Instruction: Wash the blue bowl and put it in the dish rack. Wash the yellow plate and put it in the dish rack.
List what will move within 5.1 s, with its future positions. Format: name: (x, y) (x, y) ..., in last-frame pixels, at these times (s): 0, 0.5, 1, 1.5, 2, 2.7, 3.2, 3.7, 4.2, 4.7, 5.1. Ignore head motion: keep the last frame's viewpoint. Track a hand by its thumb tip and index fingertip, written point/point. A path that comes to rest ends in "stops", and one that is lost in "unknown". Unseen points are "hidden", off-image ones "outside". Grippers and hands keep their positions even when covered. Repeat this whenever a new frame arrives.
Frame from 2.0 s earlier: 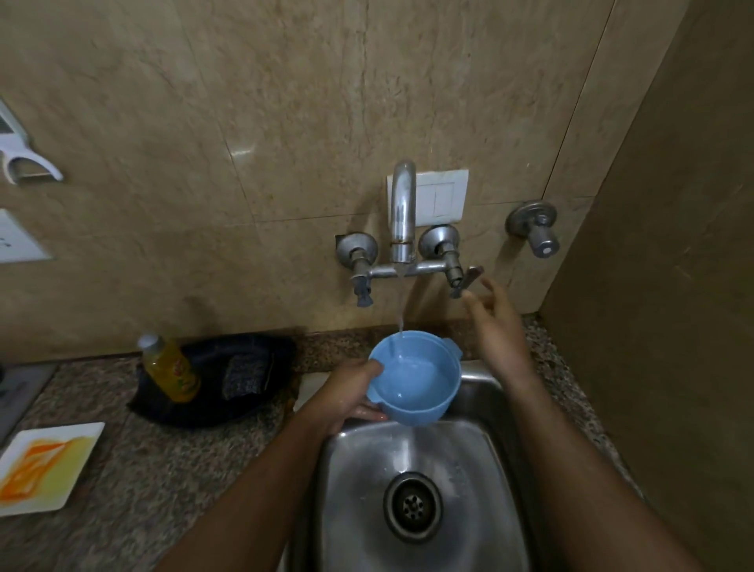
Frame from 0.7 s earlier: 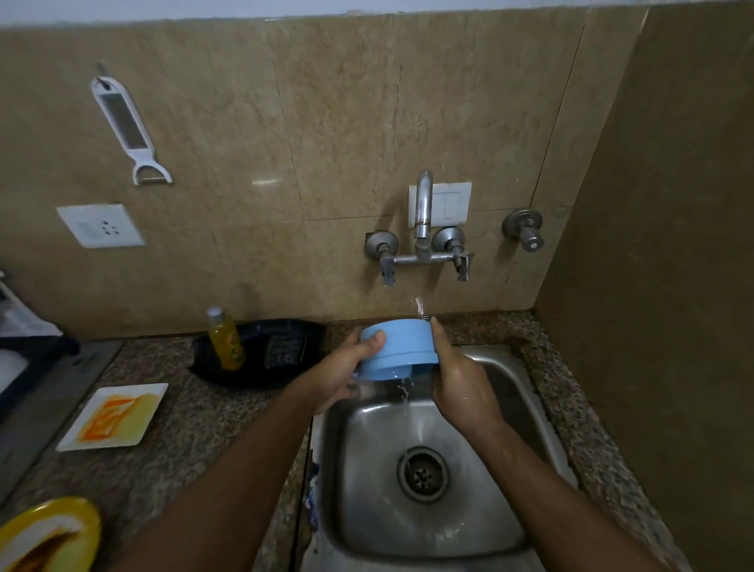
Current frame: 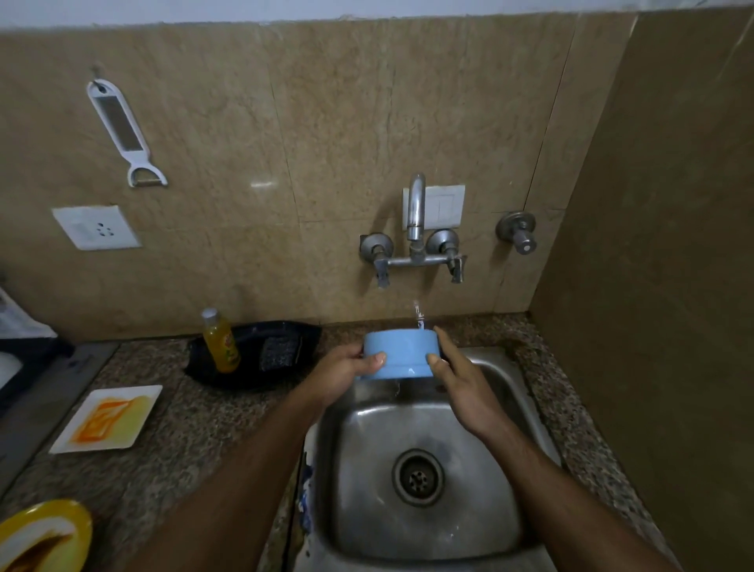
blue plastic bowl: (401, 353) (410, 338) (402, 349) (396, 360) (213, 396) outside outside outside outside stops
yellow-rimmed plate: (41, 543) (41, 543) (41, 543) (41, 543) (41, 543) (41, 543) (41, 543) (41, 543) (41, 543) (41, 543) outside
left hand: (389, 355)/(389, 356) (392, 346)/(390, 331) (386, 352)/(388, 349) (379, 369)/(381, 367) (175, 402)/(195, 370) outside outside outside outside outside outside
right hand: (427, 351)/(434, 324) (436, 341)/(446, 308) (433, 347)/(437, 323) (422, 353)/(426, 334) (220, 406)/(234, 364) outside outside outside outside outside (63, 542)/(90, 540)

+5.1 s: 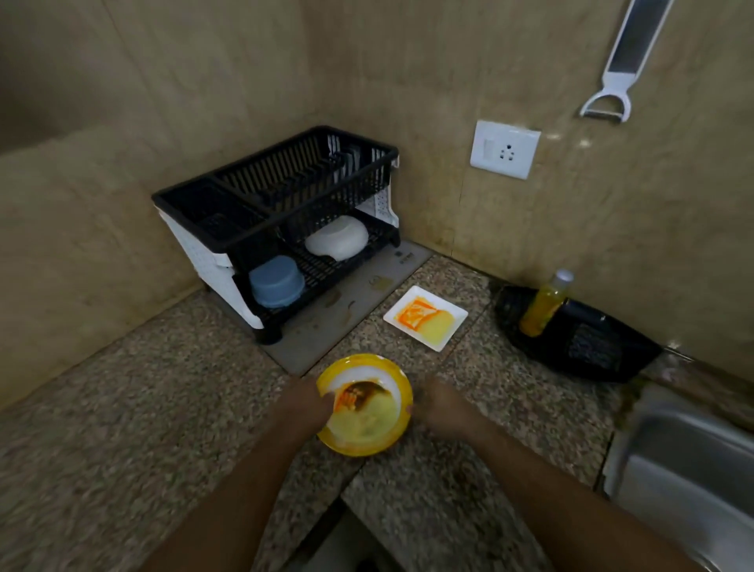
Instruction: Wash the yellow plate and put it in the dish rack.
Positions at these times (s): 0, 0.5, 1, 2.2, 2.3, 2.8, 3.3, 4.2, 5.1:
yellow-rimmed plate: (364, 405) (468, 400) outside outside outside outside outside outside outside
left hand: (332, 389)/(319, 384) (434, 380)/(435, 369) (740, 441)/(748, 416) outside outside outside outside outside outside
right hand: (405, 406)/(419, 418) (524, 420)/(528, 411) outside outside outside outside outside outside outside

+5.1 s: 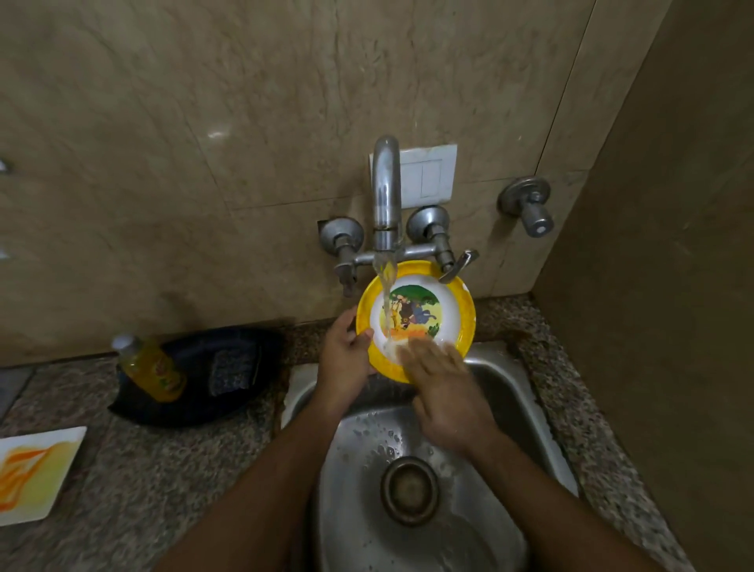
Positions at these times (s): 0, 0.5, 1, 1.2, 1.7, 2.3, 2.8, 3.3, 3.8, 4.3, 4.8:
yellow-rimmed plate: (415, 321) (392, 373) (390, 422) (408, 408) (418, 370) (414, 376) (410, 381) (415, 384) (416, 384) (420, 371) (416, 361)
left hand: (368, 331)/(375, 308) (348, 373)/(357, 364) (344, 404)/(355, 400) (360, 399)/(375, 395) (376, 355)/(385, 331) (375, 341)/(387, 354) (375, 344)/(385, 360) (379, 350)/(391, 363) (374, 352)/(388, 360) (378, 341)/(392, 344) (374, 331)/(388, 332)
right hand: (414, 402)/(402, 350) (415, 391)/(417, 358) (371, 389)/(381, 347) (371, 405)/(374, 362) (459, 355)/(466, 329) (416, 385)/(415, 352) (374, 407)/(371, 366) (376, 400)/(377, 363) (377, 397)/(380, 357) (374, 388)/(384, 357) (372, 420)/(373, 356)

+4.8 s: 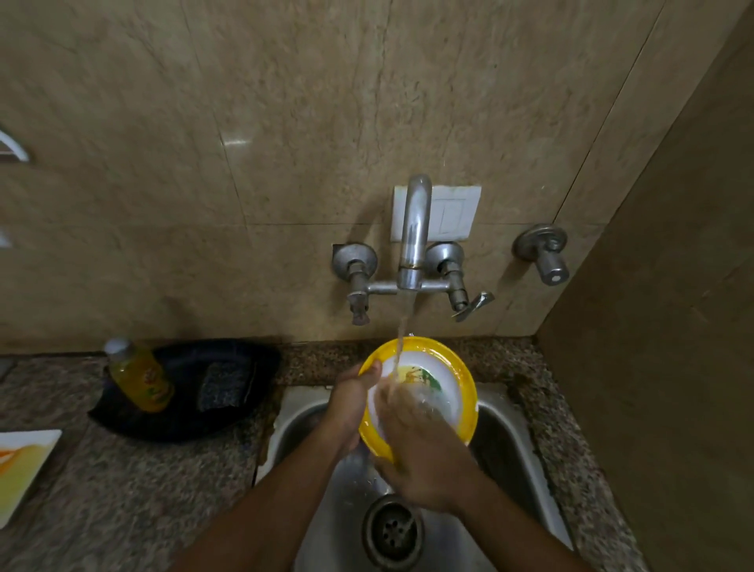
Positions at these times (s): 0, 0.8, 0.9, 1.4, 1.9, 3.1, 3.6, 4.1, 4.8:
yellow-rimmed plate: (417, 397) (412, 385) (404, 387) (396, 388) (389, 395) (394, 420) (399, 444) (409, 406) (413, 430)
left hand: (377, 362)/(391, 364) (376, 354)/(388, 356) (372, 352)/(383, 355) (365, 349)/(378, 351) (358, 354)/(367, 364) (367, 375)/(365, 398) (367, 400)/(371, 410) (376, 366)/(382, 373) (384, 371)/(390, 388)
right hand: (368, 458)/(375, 388) (383, 463)/(373, 390) (387, 474)/(369, 403) (386, 473)/(373, 416) (369, 457)/(371, 415) (369, 443)/(383, 398) (383, 456)/(377, 414) (363, 435)/(369, 390) (443, 382)/(444, 354)

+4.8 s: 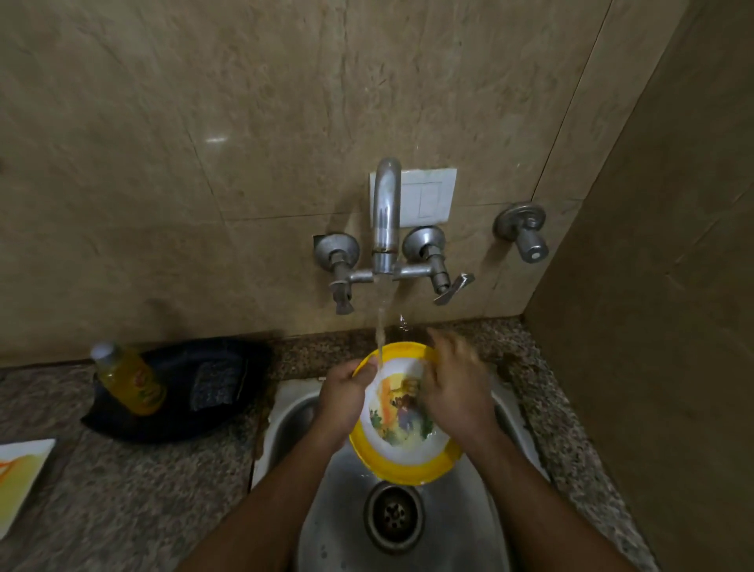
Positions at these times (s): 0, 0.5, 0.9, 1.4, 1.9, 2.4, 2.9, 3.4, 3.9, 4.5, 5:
yellow-rimmed plate: (404, 414) (363, 474) (364, 441) (365, 455) (370, 427) (348, 400) (432, 372) (383, 397) (372, 403) (364, 393) (388, 357)
left hand: (373, 358)/(379, 375) (341, 385)/(322, 425) (323, 373)/(320, 415) (355, 372)/(361, 390) (332, 374)/(340, 386) (297, 362)/(311, 366) (374, 335)/(395, 341) (353, 361)/(373, 360) (353, 357)/(364, 371) (348, 347)/(366, 359) (351, 354)/(363, 348)
right hand: (431, 365)/(431, 338) (360, 402)/(369, 393) (382, 389)/(377, 394) (359, 377)/(368, 375) (353, 403)/(366, 353) (381, 405)/(403, 368) (466, 381)/(457, 357) (424, 447)/(411, 385) (378, 355)/(377, 331) (370, 377)/(370, 343) (440, 361)/(439, 343)

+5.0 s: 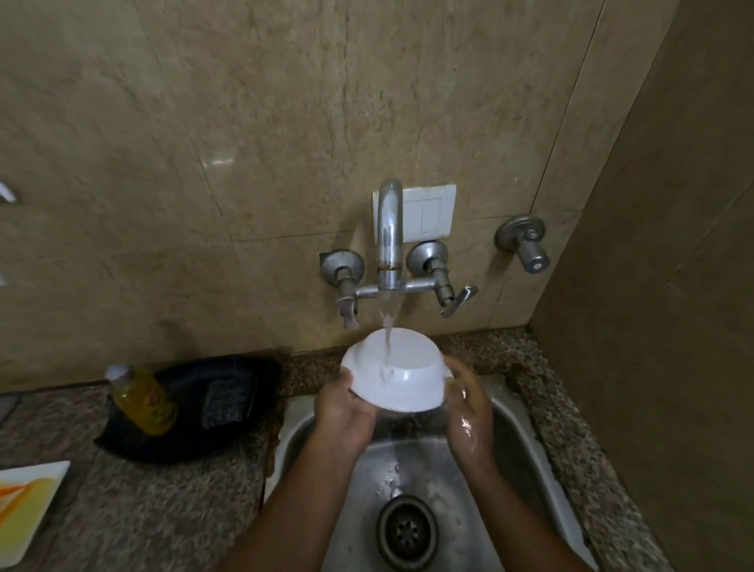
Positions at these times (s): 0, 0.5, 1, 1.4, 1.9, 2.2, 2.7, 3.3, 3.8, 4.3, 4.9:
yellow-rimmed plate: (396, 370) (380, 381) (367, 386) (366, 394) (382, 410) (398, 403) (390, 402) (373, 414) (382, 418) (405, 402) (400, 409)
left hand: (359, 368)/(370, 362) (336, 390)/(348, 379) (326, 400)/(339, 382) (321, 397)/(338, 381) (327, 412)/(352, 401) (343, 395)/(371, 393) (361, 372)/(381, 381) (339, 373)/(353, 379) (346, 380)/(368, 386) (363, 365)/(377, 373) (359, 417)/(372, 410)
right hand: (447, 373)/(446, 355) (428, 372)/(412, 363) (415, 379)/(404, 380) (423, 406)/(405, 395) (437, 422)/(423, 407) (441, 421)/(427, 411) (391, 384)/(403, 347) (363, 398)/(363, 353) (376, 397)/(376, 352) (457, 379)/(437, 372) (437, 397)/(435, 367)

